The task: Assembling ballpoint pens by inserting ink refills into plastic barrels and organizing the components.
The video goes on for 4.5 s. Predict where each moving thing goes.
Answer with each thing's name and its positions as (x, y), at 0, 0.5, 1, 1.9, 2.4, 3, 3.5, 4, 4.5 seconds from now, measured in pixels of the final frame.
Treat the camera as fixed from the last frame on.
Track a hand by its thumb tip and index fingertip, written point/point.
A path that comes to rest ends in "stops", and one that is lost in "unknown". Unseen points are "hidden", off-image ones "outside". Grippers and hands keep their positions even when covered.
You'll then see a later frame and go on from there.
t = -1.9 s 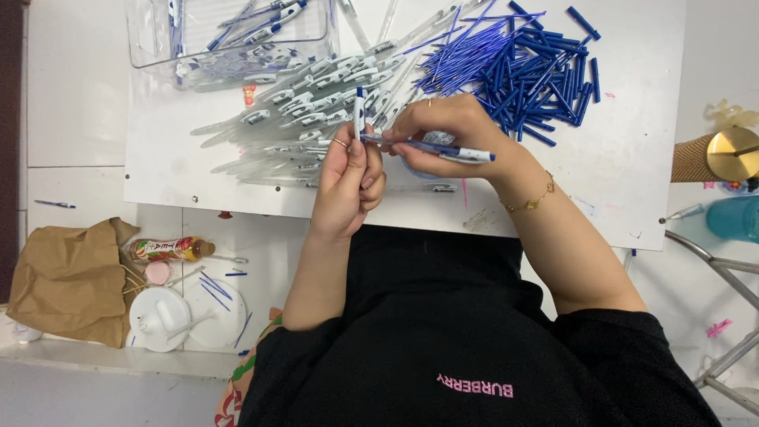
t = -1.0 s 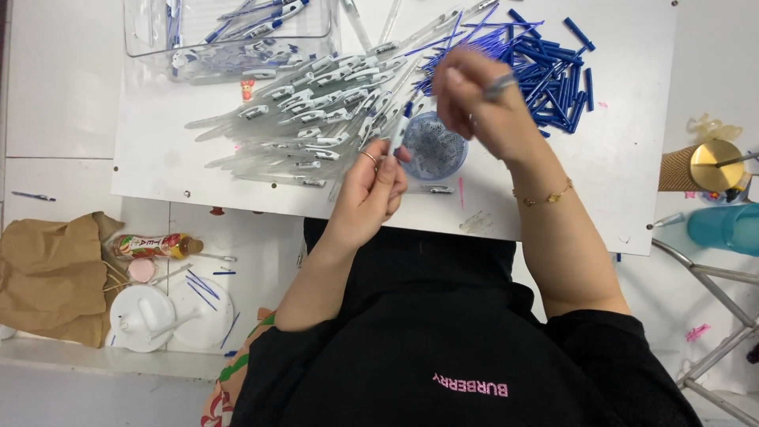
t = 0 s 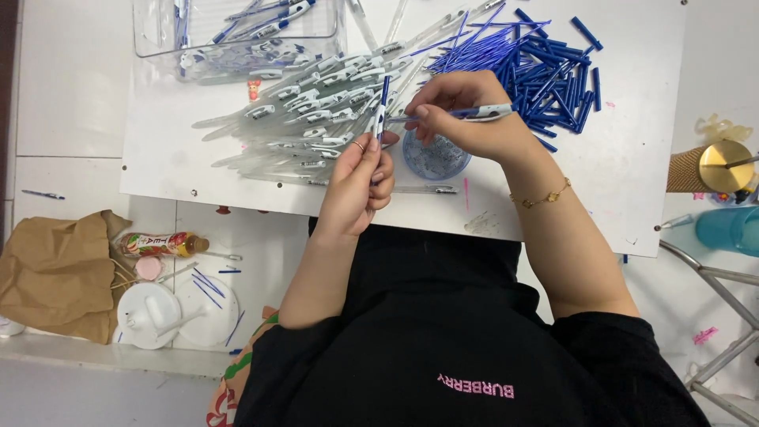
blue and white ballpoint pen: (457, 114) (453, 116) (443, 124) (425, 195) (477, 109) (537, 55) (466, 109) (534, 45) (525, 37)
clear pen with white clip: (375, 136) (369, 137) (371, 139) (373, 132) (408, 141) (430, 178) (426, 179) (426, 176) (432, 184)
dark blue pen plunger: (385, 90) (378, 84) (380, 89) (383, 82) (429, 87) hidden hidden hidden hidden
left hand: (376, 142)/(394, 139) (369, 141)/(386, 138) (373, 144)/(388, 142) (373, 151)/(368, 132) (409, 162)/(413, 149) (422, 176)/(444, 174) (421, 175)/(429, 178) (420, 177)/(438, 175) (427, 184)/(441, 180)
right hand: (418, 115)/(413, 111) (416, 117)/(413, 116) (409, 126)/(402, 121) (382, 152)/(396, 146) (422, 98)/(427, 117) (513, 50)/(524, 92) (437, 130)/(450, 159) (496, 48)/(494, 62) (513, 25)/(518, 44)

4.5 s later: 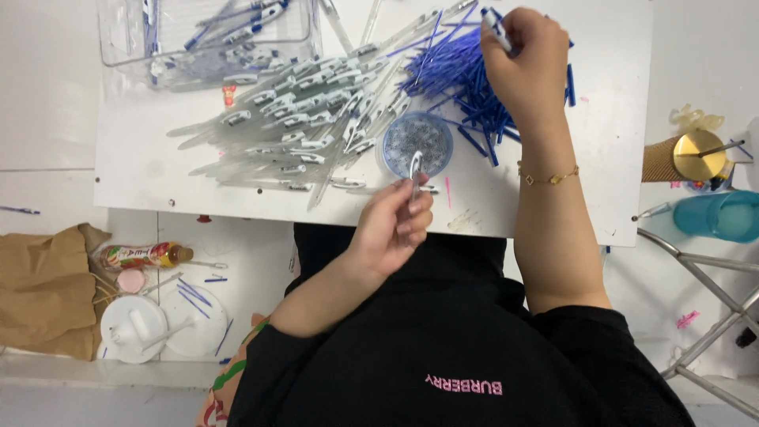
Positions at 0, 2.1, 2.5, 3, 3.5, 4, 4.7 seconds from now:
blue and white ballpoint pen: (499, 33) (507, 41) (470, 87) (466, 87) (437, 124) (414, 165) (495, 132)
clear pen with white clip: hidden hidden (374, 133) (379, 152) (360, 142) (347, 142) (373, 145)
dark blue pen plunger: hidden hidden hidden (384, 110) (356, 97) (350, 99) (392, 107)
right hand: (487, 22)/(493, 41) (498, 21)/(499, 39) (433, 93)/(404, 88) (482, 55)/(404, 86) (395, 132)/(395, 133) (372, 148)/(377, 155) (452, 121)/(442, 135)

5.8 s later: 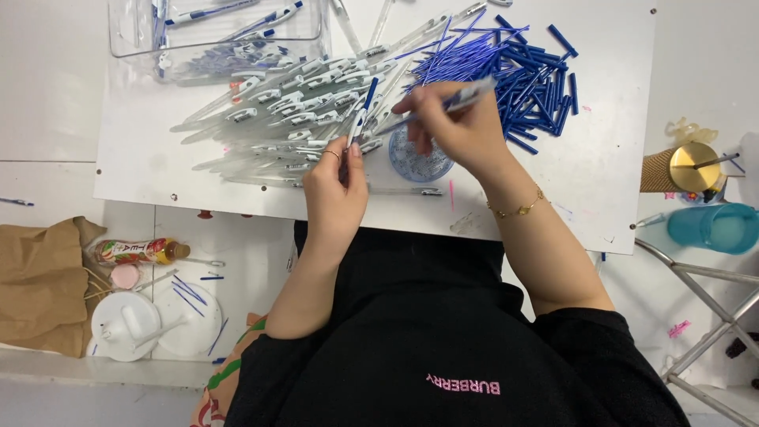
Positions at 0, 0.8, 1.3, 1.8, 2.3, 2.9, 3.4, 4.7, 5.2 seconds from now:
blue and white ballpoint pen: (436, 107) (397, 180) (475, 120) (515, 62) (481, 78) (516, 63) (488, 94) (502, 39) (502, 37)
clear pen with white clip: (352, 136) (342, 133) (351, 136) (382, 151) (424, 109) (395, 117) (420, 143) hidden hidden
dark blue pen plunger: (370, 93) (361, 86) (376, 87) (509, 35) hidden hidden hidden hidden hidden
left hand: (356, 149)/(357, 141) (345, 140)/(335, 135) (353, 150)/(346, 134) (382, 163)/(379, 146) (390, 109)/(408, 93) (365, 122)/(380, 105) (423, 154)/(413, 126) (229, 13)/outside (252, 68)/(256, 52)
right hand: (414, 92)/(401, 109) (367, 148)/(374, 137) (443, 100)/(429, 93) (494, 45)/(502, 67) (462, 56)/(447, 99) (467, 77)/(469, 88) (451, 123)/(457, 112) (487, 36)/(500, 25) (494, 36)/(501, 26)

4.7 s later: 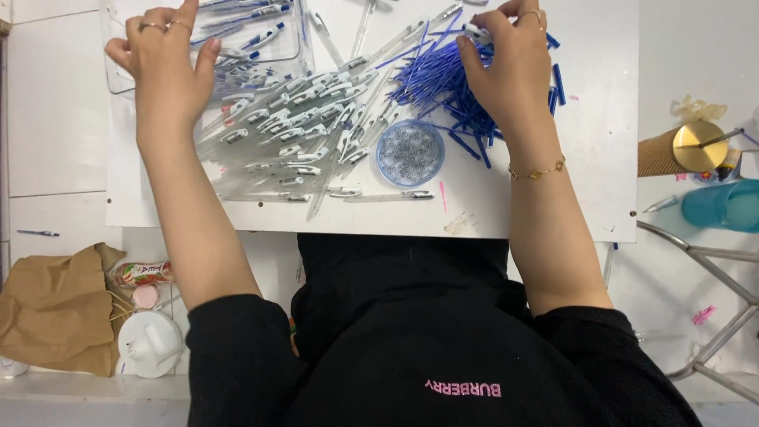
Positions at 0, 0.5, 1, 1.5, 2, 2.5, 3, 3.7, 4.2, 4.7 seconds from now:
blue and white ballpoint pen: (479, 34) (479, 33) (481, 37) (484, 38) (480, 44) (480, 43) (483, 48) (485, 95) (439, 138) (423, 148)
clear pen with white clip: hidden hidden hidden hidden hidden hidden (230, 45) (176, 89) (346, 158) (343, 159)
left hand: (211, 40)/outside (233, 92)/(234, 77) (179, 56)/(199, 26) (171, 35)/(161, 14) (284, 137)/(274, 97) (221, 67)/(215, 45) (240, 63)/(237, 34) (161, 75)/(169, 50) (340, 154)/(349, 134) (338, 158)/(354, 138)
right hand: (464, 34)/(476, 21) (471, 33)/(477, 22) (473, 35)/(480, 26) (476, 39)/(484, 27) (473, 44)/(480, 36) (475, 42)/(483, 30) (478, 48)/(485, 44) (539, 36)/(446, 94) (415, 147)/(413, 141) (402, 163)/(398, 156)

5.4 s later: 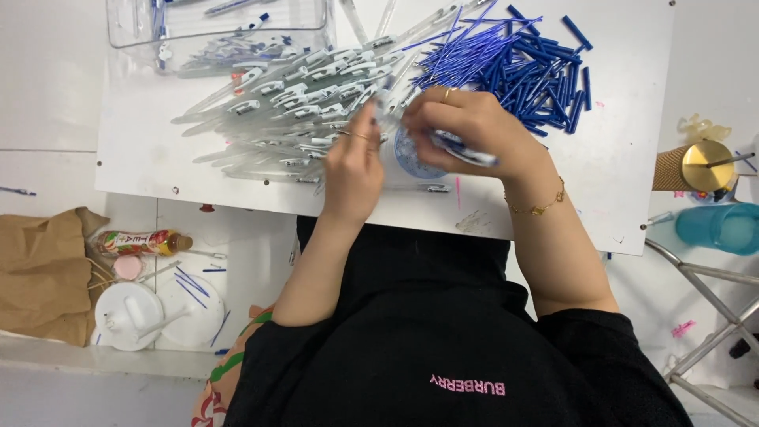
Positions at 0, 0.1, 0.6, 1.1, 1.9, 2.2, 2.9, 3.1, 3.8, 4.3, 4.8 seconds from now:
blue and white ballpoint pen: (448, 141) (458, 138) (485, 128) (565, 59) (480, 92) (517, 75) (529, 68) (532, 60) (528, 36) (542, 25) (568, 18)
clear pen with white clip: (375, 119) (408, 133) (422, 162) (417, 151) (428, 105) (407, 110) (413, 143) (404, 143) hidden hidden hidden
dark blue pen plunger: (420, 97) (427, 99) (457, 120) hidden hidden hidden hidden hidden hidden hidden hidden
left hand: (374, 129)/(370, 97) (406, 139)/(409, 102) (437, 169)/(437, 136) (423, 165)/(439, 147) (399, 110)/(425, 80) (394, 116)/(407, 95) (391, 134)/(396, 133) (391, 139)/(393, 128) (295, 95)/(292, 79) (280, 90)/(286, 72) outside
right hand: (412, 135)/(419, 137) (421, 139)/(433, 131) (435, 122)/(462, 136) (509, 38)/(524, 78) (458, 114)/(453, 114) (493, 93)/(496, 105) (515, 91)/(528, 103) (514, 81)/(526, 95) (536, 51)/(543, 43) (551, 40)/(550, 34) (564, 19)/(572, 6)

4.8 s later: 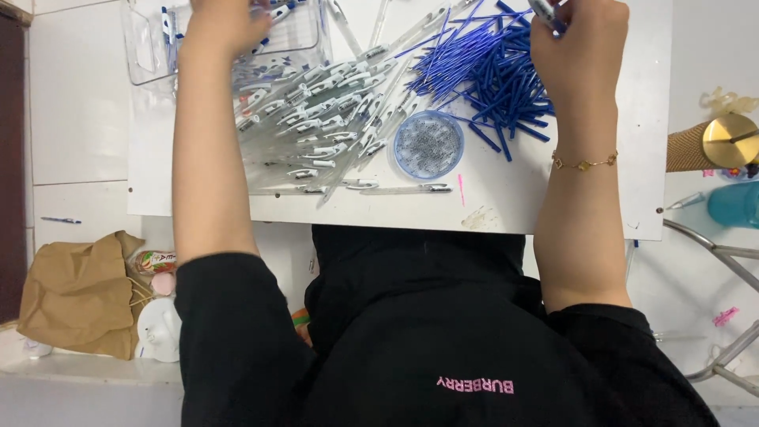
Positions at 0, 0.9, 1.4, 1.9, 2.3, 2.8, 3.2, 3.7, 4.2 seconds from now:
blue and white ballpoint pen: (546, 14) (460, 103) (428, 119) (422, 146) (479, 123) (454, 90) (471, 72) (438, 109) (424, 133)
clear pen with white clip: hidden (360, 123) (357, 135) (348, 135) (372, 139) (417, 159) (384, 143) (364, 139) (357, 138)
left hand: (267, 24)/(257, 8) (345, 115)/(368, 111) (340, 122)/(360, 152) (337, 137)/(363, 161) (361, 143)/(384, 166) (405, 156)/(414, 185) (374, 138)/(383, 167) (350, 135)/(365, 162) (347, 139)/(370, 164)
right hand: (542, 15)/(547, 2) (411, 100)/(406, 93) (394, 124)/(402, 120) (380, 142)/(392, 145) (423, 104)/(430, 119) (413, 94)/(448, 126) (518, 21)/(436, 89) (405, 116)/(400, 109) (386, 135)/(386, 133)

